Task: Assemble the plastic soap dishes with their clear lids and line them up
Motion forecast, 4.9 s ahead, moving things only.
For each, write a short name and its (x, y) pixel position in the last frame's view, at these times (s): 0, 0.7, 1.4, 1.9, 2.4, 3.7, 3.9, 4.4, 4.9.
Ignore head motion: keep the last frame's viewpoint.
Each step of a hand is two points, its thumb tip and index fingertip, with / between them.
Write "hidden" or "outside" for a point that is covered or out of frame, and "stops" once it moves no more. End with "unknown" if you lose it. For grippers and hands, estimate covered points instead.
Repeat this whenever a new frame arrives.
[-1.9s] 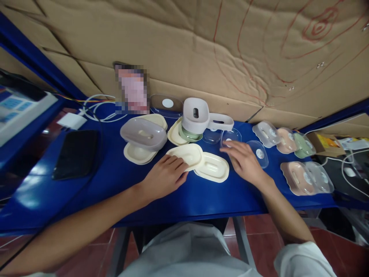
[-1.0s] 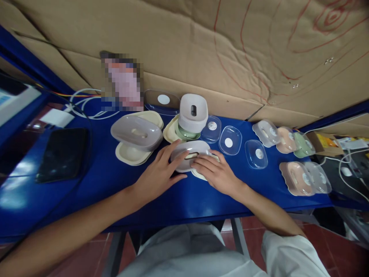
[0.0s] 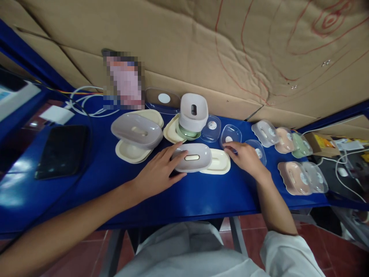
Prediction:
grey slotted soap dish: (192, 158) (193, 158) (192, 160) (193, 161) (193, 160) (233, 128) stops
grey slotted soap dish: (194, 109) (194, 109) (194, 109) (194, 109) (194, 109) (194, 109) (194, 109) (205, 114) (194, 163)
clear lid with sticker: (231, 138) (202, 151) (194, 157) (194, 158) (195, 158) (235, 125) stops
clear lid with sticker: (256, 152) (256, 152) (256, 152) (256, 152) (256, 152) (216, 156) (225, 155) (227, 157) (227, 157)
cream soap dish tray: (216, 162) (216, 162) (216, 162) (216, 162) (216, 162) (198, 172) (194, 172) (195, 168) (194, 164)
left hand: (183, 170)/(189, 154) (186, 172)/(189, 147) (186, 174)/(187, 149) (187, 177)/(188, 151) (189, 176)/(188, 149) (186, 183)/(186, 178) (185, 189)/(182, 183) (184, 184)/(187, 174) (185, 177)/(190, 171)
right hand: (226, 148)/(224, 144) (219, 150)/(212, 138) (202, 174)/(192, 163) (204, 176)/(193, 163) (205, 174)/(195, 160) (218, 168)/(214, 154) (220, 154)/(218, 143) (207, 140)/(203, 126) (204, 180)/(198, 169)

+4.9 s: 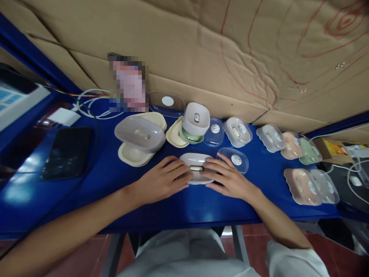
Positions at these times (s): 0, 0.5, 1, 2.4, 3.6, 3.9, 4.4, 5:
grey slotted soap dish: (196, 168) (194, 168) (196, 170) (266, 162) (270, 160) stops
grey slotted soap dish: (197, 119) (197, 119) (197, 119) (197, 119) (214, 123) (229, 156) (233, 159) (233, 159)
large oval grey soap dish: (140, 134) (140, 134) (140, 134) (140, 134) (140, 134) (140, 134) (168, 154) (176, 150)
clear lid with sticker: (214, 132) (213, 132) (220, 156) (268, 160) (272, 158) stops
clear lid with sticker: (234, 160) (234, 160) (234, 160) (234, 160) (194, 176) (196, 175) (199, 165) (196, 168)
large cream soap dish tray: (135, 155) (135, 155) (135, 155) (135, 155) (135, 155) (135, 155) (135, 155) (165, 186)
left hand: (187, 182)/(192, 176) (185, 182)/(187, 176) (186, 179)/(193, 163) (189, 194)/(202, 176) (186, 187)/(192, 175) (174, 168)/(188, 161) (180, 170)/(189, 163) (158, 210)/(171, 202)
right hand: (207, 185)/(200, 174) (207, 139)/(210, 122) (227, 163)/(228, 152) (259, 176)/(275, 162) (218, 146)/(216, 132) (240, 177)/(232, 166) (201, 180)/(202, 165) (196, 165)/(188, 153)

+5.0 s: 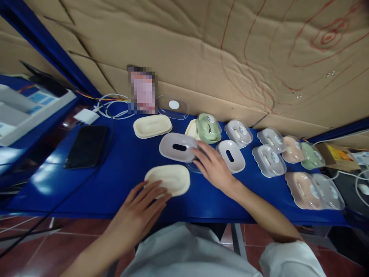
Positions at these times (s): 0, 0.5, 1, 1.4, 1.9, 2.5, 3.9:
large oval grey soap dish: (179, 147) (173, 146) (173, 146) (178, 141) (160, 181) (158, 186) (163, 196)
large clear oval lid: (174, 107) (174, 107) (174, 107) (174, 107) (174, 107) (173, 109) (166, 190)
large cream soap dish tray: (168, 180) (182, 189) (177, 183) (156, 195) (152, 205) (152, 192) hidden
left hand: (161, 202)/(173, 195) (173, 196)/(176, 178) (172, 190)/(169, 169) (143, 210)/(148, 203) (148, 200)/(152, 189) (152, 200)/(151, 194) (162, 210)/(156, 184)
right hand: (197, 162)/(190, 151) (200, 177)/(192, 166) (196, 184)/(182, 177) (197, 161)/(187, 151) (172, 193)/(163, 190) (181, 114)/(177, 97) (173, 213)/(162, 190)

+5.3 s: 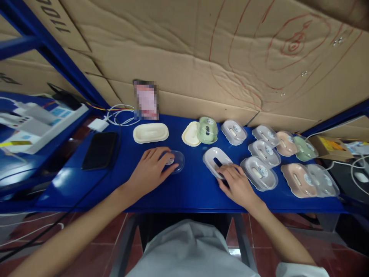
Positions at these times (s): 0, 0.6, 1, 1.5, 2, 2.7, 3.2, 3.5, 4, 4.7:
grey slotted soap dish: (218, 163) (226, 162) (215, 166) (201, 156) (196, 156) (195, 149) (195, 149) (196, 148) (197, 151) (221, 153)
clear lid with sticker: (171, 162) (163, 161) (163, 161) (164, 160) (185, 147) (194, 146) (195, 150) (197, 150) (198, 150) (223, 151)
cream soap dish tray: (192, 134) (201, 158) (193, 163) (200, 157) hidden hidden hidden hidden hidden hidden
cream soap dish tray: (151, 133) (151, 133) (151, 133) (151, 133) (151, 133) (151, 133) (151, 133) (151, 133) (151, 133) (168, 142)
left hand: (176, 163)/(176, 158) (193, 157)/(190, 161) (187, 167)/(192, 153) (173, 170)/(178, 151) (184, 156)/(183, 141) (189, 153)/(189, 140) (194, 162)/(196, 148) (194, 164)/(198, 150) (193, 167)/(199, 151) (174, 152)/(182, 147)
right hand: (219, 178)/(214, 172) (230, 178)/(227, 169) (223, 179)/(215, 175) (211, 168)/(202, 162) (200, 164)/(195, 158) (202, 166)/(191, 158) (209, 167)/(205, 149) (209, 162)/(203, 147) (208, 163)/(202, 148) (226, 164)/(228, 151)

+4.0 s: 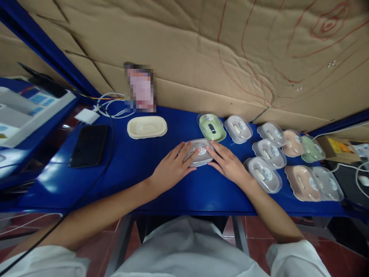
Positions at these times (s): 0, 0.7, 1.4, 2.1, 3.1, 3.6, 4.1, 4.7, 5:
grey slotted soap dish: (198, 153) (225, 155) (228, 144) stops
green slotted soap dish: (212, 128) (212, 128) (195, 121) (188, 133) (199, 151) (213, 159) (205, 160) (191, 155) (190, 157)
clear lid with sticker: (199, 151) (227, 152) (230, 141) stops
clear lid with sticker: (210, 123) (210, 123) (195, 117) (185, 127) (191, 129) (194, 133) stops
cream soap dish tray: (147, 127) (167, 138) (190, 160) (187, 163) (187, 163) (192, 194) (201, 176) hidden hidden
left hand: (193, 167)/(200, 150) (173, 150)/(181, 144) (185, 167)/(189, 158) (177, 145)/(182, 133) (176, 143)/(180, 129) (191, 183)/(201, 172) (195, 175)/(205, 161) (184, 167)/(195, 150) (186, 145)/(194, 134)
right hand: (210, 163)/(204, 147) (229, 166)/(232, 151) (201, 138)/(200, 122) (199, 139)/(197, 136) (220, 144)/(216, 141) (223, 150)/(221, 145) (218, 155)/(215, 149) (197, 170)/(187, 160) (196, 171)/(186, 164)

